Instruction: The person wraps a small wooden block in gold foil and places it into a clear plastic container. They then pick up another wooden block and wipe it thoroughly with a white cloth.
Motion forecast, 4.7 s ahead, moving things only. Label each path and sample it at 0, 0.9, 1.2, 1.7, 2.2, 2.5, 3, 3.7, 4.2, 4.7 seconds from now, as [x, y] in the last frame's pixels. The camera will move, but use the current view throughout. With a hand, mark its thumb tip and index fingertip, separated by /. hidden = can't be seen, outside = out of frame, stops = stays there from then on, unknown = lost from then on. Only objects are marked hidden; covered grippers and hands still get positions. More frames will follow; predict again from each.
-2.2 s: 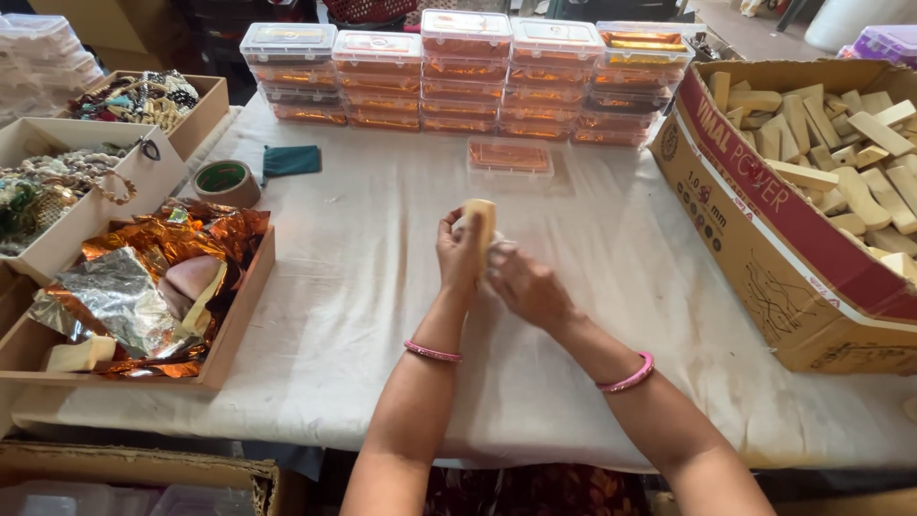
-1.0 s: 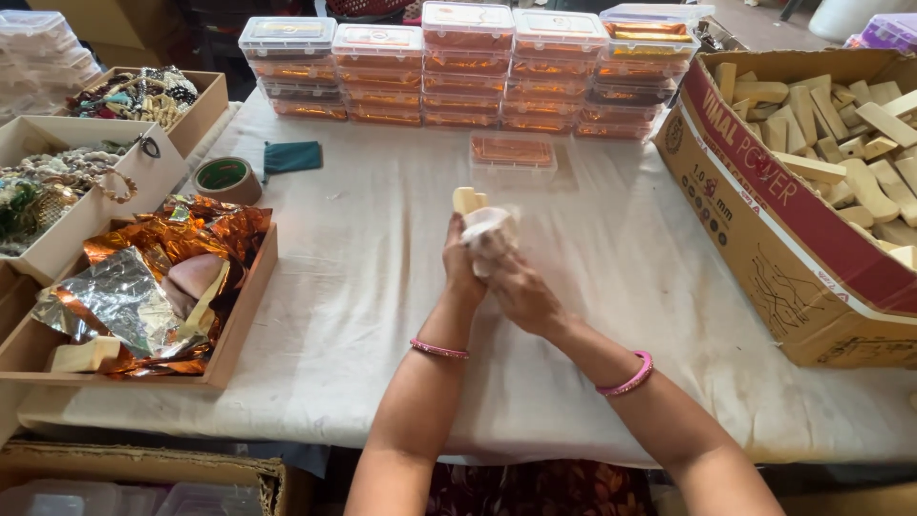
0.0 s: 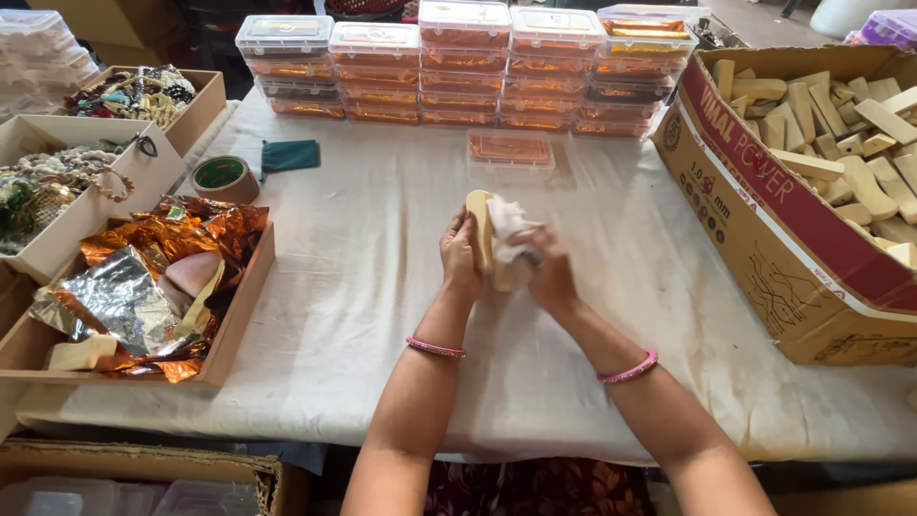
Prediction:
white cloth: [512, 229] [535, 193] [478, 217] [520, 246] [486, 203] [562, 179] [516, 244] [519, 229] [498, 225] [518, 229]
small wooden block: [480, 229] [517, 263] [473, 199] [491, 250] [509, 244] [522, 240] [496, 232] [508, 250] [538, 234] [511, 253]
left hand: [470, 215]/[479, 203] [525, 232]/[535, 227] [468, 221]/[488, 210] [484, 237]/[475, 214] [476, 220]/[494, 212] [519, 235]/[525, 211] [499, 243]/[484, 218] [506, 258]/[498, 223] [504, 263]/[496, 248] [520, 261]/[501, 243]
right hand: [529, 249]/[522, 234] [534, 236]/[532, 209] [477, 280]/[476, 240] [526, 238]/[521, 229] [488, 261]/[487, 223] [535, 229]/[545, 193] [509, 260]/[512, 240] [531, 264]/[534, 247] [521, 258]/[507, 235] [531, 252]/[517, 240]

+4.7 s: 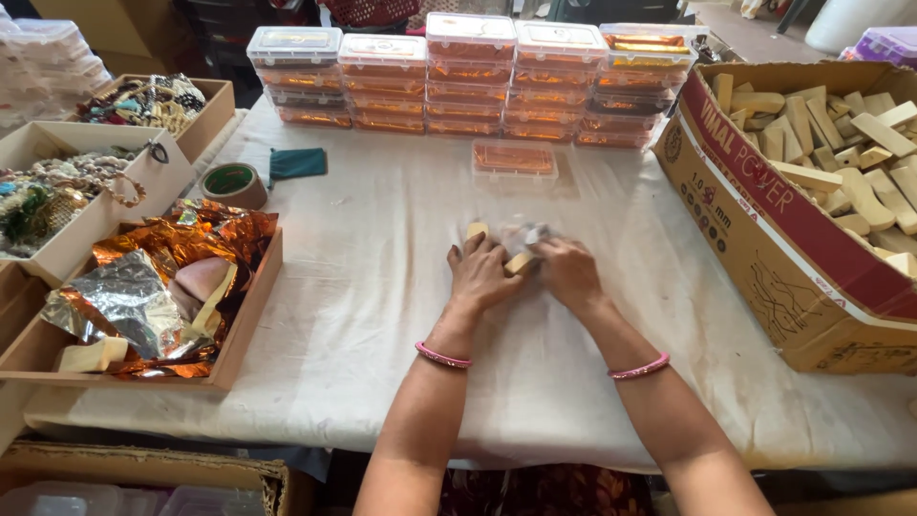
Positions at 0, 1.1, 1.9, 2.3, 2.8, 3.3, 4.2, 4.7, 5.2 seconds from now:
white cloth: [527, 236] [557, 237] [558, 237] [563, 224] [583, 233] [579, 234] [504, 253] [505, 243] [509, 236]
small wooden block: [520, 261] [537, 268] [527, 256] [538, 263] [505, 226] [508, 233] [546, 251] stops
small wooden block: [476, 231] [525, 253] [520, 239] [518, 238] hidden hidden [533, 244] stops
left hand: [529, 269]/[510, 251] [528, 286]/[520, 249] [523, 279]/[515, 251] [534, 278]/[520, 254] [506, 235]/[485, 230] [500, 258]/[502, 223] [515, 275]/[500, 255] [498, 271]/[483, 208] [505, 268]/[477, 208]
right hand: [540, 259]/[526, 248] [583, 250]/[568, 227] [554, 240]/[563, 229] [576, 220]/[587, 208] [554, 256]/[564, 235] [554, 258]/[559, 243] [525, 272]/[508, 251] [511, 277]/[498, 252] [504, 271]/[496, 249]

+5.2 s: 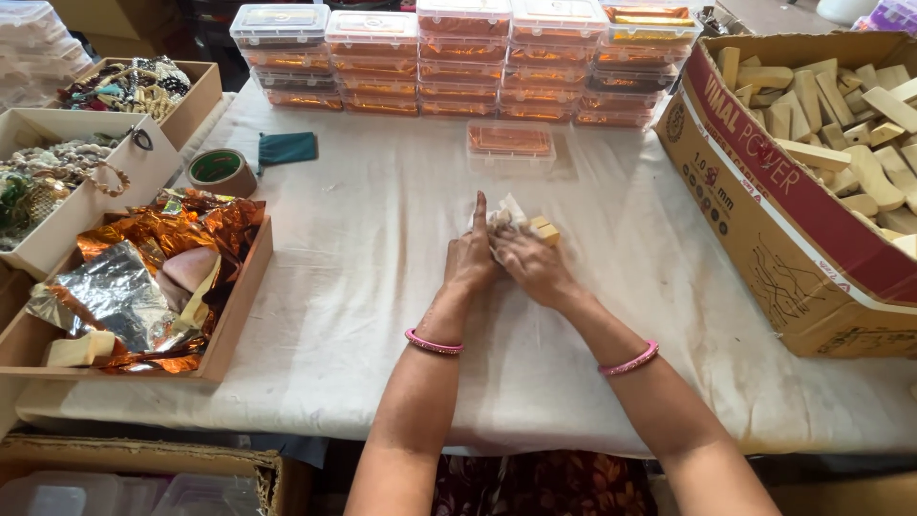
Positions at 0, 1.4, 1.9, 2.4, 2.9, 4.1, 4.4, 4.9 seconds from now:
white cloth: [506, 219] [520, 209] [521, 209] [527, 208] [530, 208] [567, 188] [496, 200] [498, 199]
small wooden block: [545, 234] [504, 248] [502, 250] [503, 247] [505, 241] [537, 206] [509, 187] [489, 202]
small wooden block: [537, 224] [500, 238] hidden hidden hidden hidden hidden hidden
left hand: [503, 252]/[473, 191] [512, 256]/[485, 188] [506, 261]/[484, 192] [510, 257]/[486, 191] [510, 259]/[494, 188] [520, 221]/[534, 214] [491, 216]/[515, 208] [530, 267]/[498, 193]
right hand: [501, 255]/[494, 232] [508, 243]/[507, 221] [503, 250]/[503, 222] [504, 253]/[506, 218] [506, 251]/[510, 213] [547, 219]/[562, 192] [491, 257]/[492, 219] [517, 238]/[517, 223]

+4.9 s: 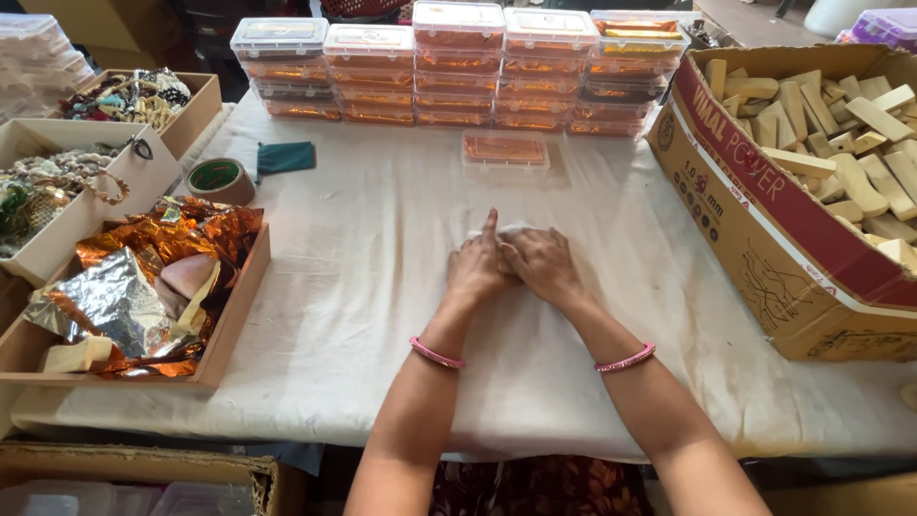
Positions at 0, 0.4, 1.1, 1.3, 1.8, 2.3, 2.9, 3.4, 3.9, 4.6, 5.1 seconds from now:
white cloth: [489, 209] [491, 208] [480, 261] [503, 292] [542, 255] [519, 237] [521, 230] [516, 229] [527, 228] [504, 240] [515, 243]
small wooden block: [480, 212] [463, 225] [528, 217] [494, 214] [512, 266] [501, 262] [494, 259] [497, 258] [502, 258] [530, 239] [529, 240]
small wooden block: hidden hidden hidden [484, 206] [508, 252] [495, 249] [488, 247] [491, 246] [496, 245] [512, 238] [524, 234]
left hand: [522, 276]/[490, 203] [452, 202]/[457, 195] [527, 232]/[518, 201] [500, 224]/[476, 190] [515, 287]/[493, 206] [509, 280]/[481, 202] [502, 274]/[469, 198] [503, 273]/[470, 199] [504, 273]/[471, 199] [493, 270]/[472, 202] [491, 267]/[473, 201]
right hand: [508, 248]/[509, 233] [486, 262]/[484, 240] [539, 234]/[510, 230] [506, 243]/[492, 240] [545, 232]/[550, 220] [514, 242]/[514, 229] [513, 253]/[508, 246] [516, 253]/[510, 239] [526, 241]/[527, 222] [496, 263]/[488, 247] [493, 265]/[488, 248]

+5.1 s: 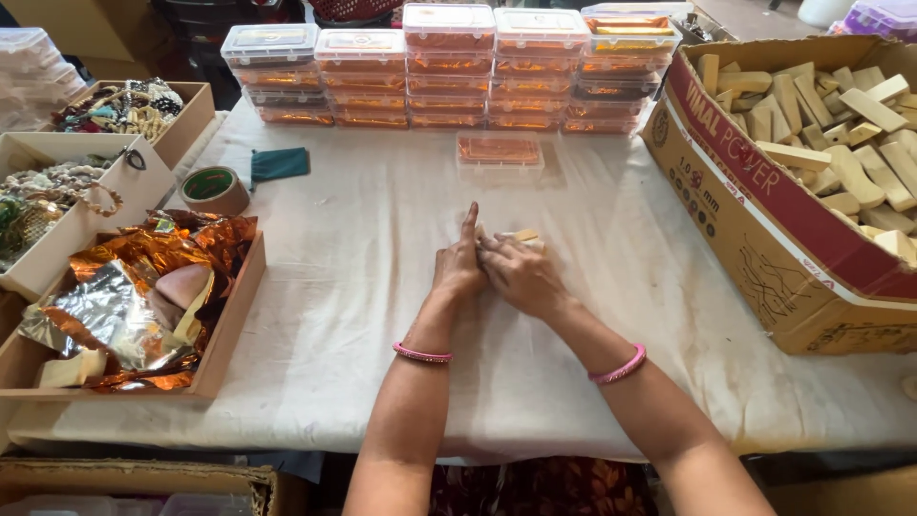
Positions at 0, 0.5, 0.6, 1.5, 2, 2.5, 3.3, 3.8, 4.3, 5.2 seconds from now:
white cloth: [513, 241] [536, 235] [549, 205] [515, 213] [516, 189] [476, 217] [485, 219] [534, 234] [501, 230] [543, 210]
small wooden block: [527, 238] [514, 247] [507, 214] [491, 212] [505, 249] [482, 188] [468, 212] [486, 216] [497, 214] [517, 209]
small wooden block: [521, 232] [506, 238] hidden hidden hidden hidden hidden [451, 254] stops
left hand: [489, 265]/[471, 201] [517, 257]/[501, 202] [500, 225]/[490, 204] [488, 216]/[483, 199] [501, 210]/[524, 205] [474, 210]/[493, 204] [453, 204]/[468, 192] [497, 213]/[487, 196] [493, 211]/[492, 190] [514, 223]/[501, 204]
right hand: [491, 264]/[486, 247] [532, 240]/[531, 225] [544, 222]/[548, 211] [514, 231]/[518, 214] [507, 234]/[505, 203] [488, 251]/[487, 215] [501, 249]/[487, 235] [537, 218]/[539, 210] [500, 253]/[497, 225] [520, 237]/[536, 219]

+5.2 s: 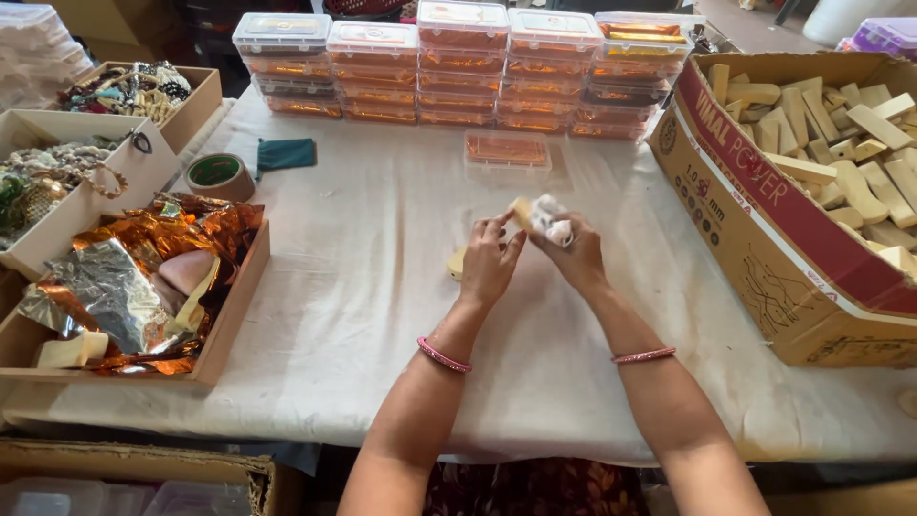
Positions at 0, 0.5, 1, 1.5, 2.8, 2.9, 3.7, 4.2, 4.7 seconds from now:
white cloth: [552, 219] [538, 211] [528, 229] [512, 234] [521, 218] [557, 204] [579, 220] [534, 235] [519, 235]
small wooden block: [526, 216] [510, 270] [513, 238] [517, 206] [518, 265] [518, 270] [516, 241] [525, 283] [509, 284]
left hand: [522, 230]/[510, 211] [508, 221]/[532, 237] [509, 235]/[527, 231] [494, 227]/[509, 216] [493, 221]/[519, 224] [522, 233]/[538, 237] [518, 237]/[517, 216] [540, 253]/[547, 246] [516, 238]/[533, 235]
right hand: [527, 245]/[544, 227] [518, 246]/[529, 212] [506, 272]/[509, 235] [503, 272]/[503, 241] [505, 253]/[504, 226] [531, 236]/[535, 215] [568, 218]/[584, 203] [548, 245]/[555, 224] [517, 266]/[518, 237]

